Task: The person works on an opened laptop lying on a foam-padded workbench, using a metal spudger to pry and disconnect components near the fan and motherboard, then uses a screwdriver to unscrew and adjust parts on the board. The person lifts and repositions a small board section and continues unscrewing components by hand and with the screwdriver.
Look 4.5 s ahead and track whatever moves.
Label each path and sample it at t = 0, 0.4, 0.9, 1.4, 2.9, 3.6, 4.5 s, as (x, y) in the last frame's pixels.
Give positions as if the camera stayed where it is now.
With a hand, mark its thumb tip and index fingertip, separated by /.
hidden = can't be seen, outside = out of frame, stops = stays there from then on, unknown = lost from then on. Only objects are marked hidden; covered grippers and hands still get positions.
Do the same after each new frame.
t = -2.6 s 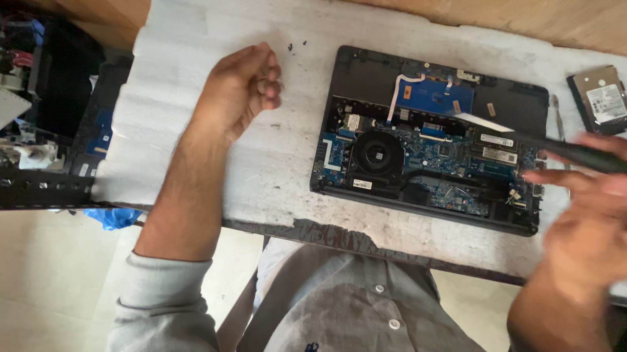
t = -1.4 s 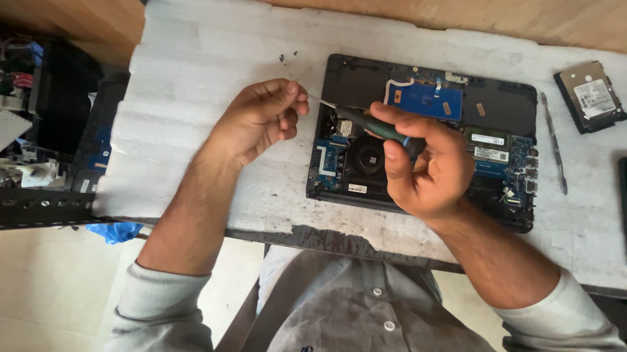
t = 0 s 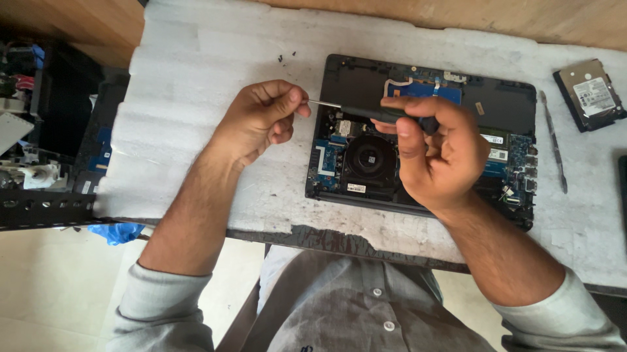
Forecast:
dark green-handled screwdriver: (372, 113) (365, 111) (373, 112) (416, 97) (349, 127) (349, 126) (359, 121)
left hand: (298, 88)/(306, 99) (296, 83)/(301, 93) (300, 85)/(307, 96) (326, 147)/(316, 135) (322, 161)/(320, 154) stops
right hand: (403, 123)/(415, 102) (393, 123)/(402, 107) (383, 120)/(400, 104) (418, 99)/(474, 52) (343, 146)/(345, 95) (339, 147)/(345, 92) (344, 140)/(365, 82)

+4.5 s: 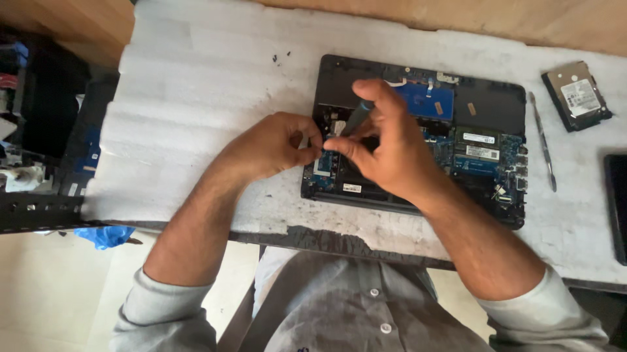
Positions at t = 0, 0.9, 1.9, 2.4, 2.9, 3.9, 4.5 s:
dark green-handled screwdriver: (354, 121) (357, 121) (356, 145) (370, 136) (393, 126) (426, 115) (357, 152)
left hand: (315, 160)/(314, 153) (314, 146)/(309, 141) (317, 168)/(304, 151) (298, 85)/(352, 119) (321, 112)/(346, 121) (329, 129)/(346, 129) (316, 177)/(319, 124)
right hand: (339, 141)/(360, 82) (337, 140)/(367, 83) (341, 162)/(374, 105) (350, 145)/(404, 109) (368, 131)/(436, 96) (390, 119)/(494, 89) (344, 170)/(364, 119)

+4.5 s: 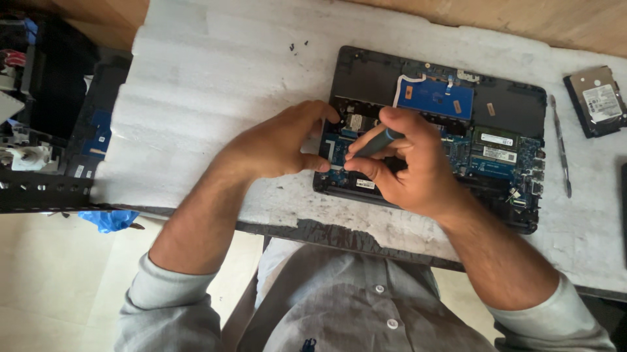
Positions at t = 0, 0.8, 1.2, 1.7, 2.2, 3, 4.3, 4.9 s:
dark green-handled screwdriver: (370, 148) (350, 162) (351, 155) (351, 148) (359, 149) (361, 144) (382, 120) (375, 122)
left hand: (324, 170)/(331, 117) (326, 170)/(334, 117) (323, 168)/(331, 119) (327, 169)/(333, 120) (327, 170)/(331, 120) (324, 155)/(332, 116) (306, 91)/(314, 87) (308, 88)/(316, 87)
right hand: (356, 166)/(381, 114) (335, 182)/(345, 140) (342, 172)/(346, 128) (347, 169)/(351, 126) (343, 167)/(358, 123) (351, 168)/(369, 113) (366, 137)/(401, 87) (361, 141)/(390, 92)

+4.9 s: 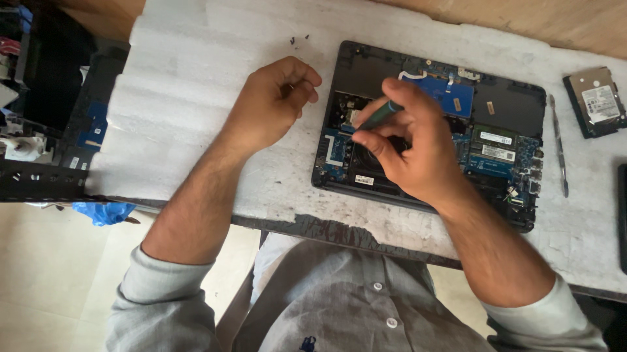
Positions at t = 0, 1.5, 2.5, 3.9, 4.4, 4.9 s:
dark green-handled screwdriver: (375, 118) (374, 105) (409, 81) (518, 97) (523, 98) (490, 67)
small blue circuit board: (335, 151) (335, 151) (335, 151) (333, 140) (326, 107) (340, 93)
left hand: (308, 83)/(316, 83) (337, 144)/(343, 128) (293, 95)/(298, 97) (311, 166)/(325, 118) (291, 112)/(337, 112) (297, 89)/(344, 131)
right hand: (361, 137)/(391, 88) (365, 122)/(368, 84) (410, 77)/(433, 40) (544, 104)/(570, 86) (534, 105)/(557, 97) (481, 111)/(471, 101)

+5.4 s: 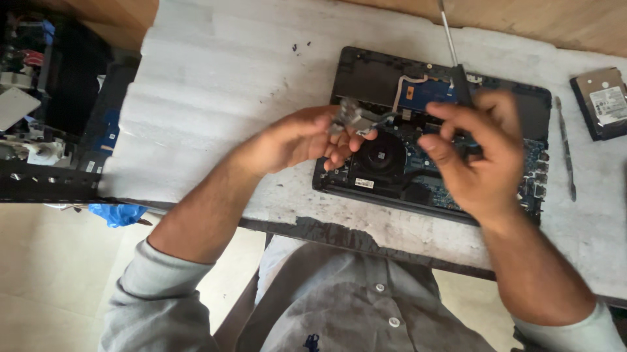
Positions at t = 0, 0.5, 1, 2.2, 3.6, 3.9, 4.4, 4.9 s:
dark green-handled screwdriver: (458, 76) (457, 81) (448, 83) (443, 84) stops
small blue circuit board: (355, 118) (328, 140) (329, 147) (332, 153) (336, 152) (337, 145) (340, 133) (340, 128)
left hand: (323, 117)/(370, 133) (306, 164)/(328, 117) (308, 171)/(332, 122) (313, 180)/(328, 135) (320, 179)/(337, 133) (323, 168)/(333, 133) (329, 139)/(329, 130) (329, 115)/(321, 133)
right hand: (418, 140)/(435, 115) (418, 132)/(434, 115) (413, 136)/(427, 114) stops

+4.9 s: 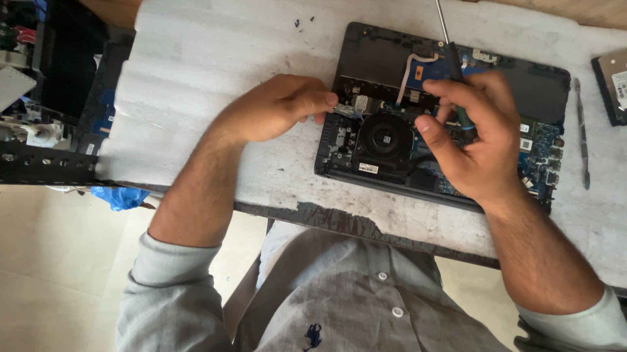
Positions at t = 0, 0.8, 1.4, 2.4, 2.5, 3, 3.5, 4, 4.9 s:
dark green-handled screwdriver: (454, 62) (451, 67) (436, 74) (436, 81) (435, 81) (418, 87) (375, 139) (359, 146) (361, 145)
small blue circuit board: (343, 110) (308, 53) (317, 88) hidden hidden hidden hidden hidden (334, 146)
left hand: (332, 96)/(323, 116) (280, 30)/(319, 67) (331, 133)/(341, 86) (336, 158)/(353, 100) (339, 154)/(354, 98) (337, 157)/(353, 105) (339, 158)/(351, 100) (325, 130)/(333, 88) (334, 145)/(338, 125)
right hand: (419, 117)/(432, 93) (441, 109)/(433, 100) (419, 121)/(411, 102) (405, 136)/(408, 102) (404, 135)/(407, 99) (396, 145)/(398, 110) (370, 172)/(355, 159) (363, 171)/(347, 160) (371, 173)/(349, 160)

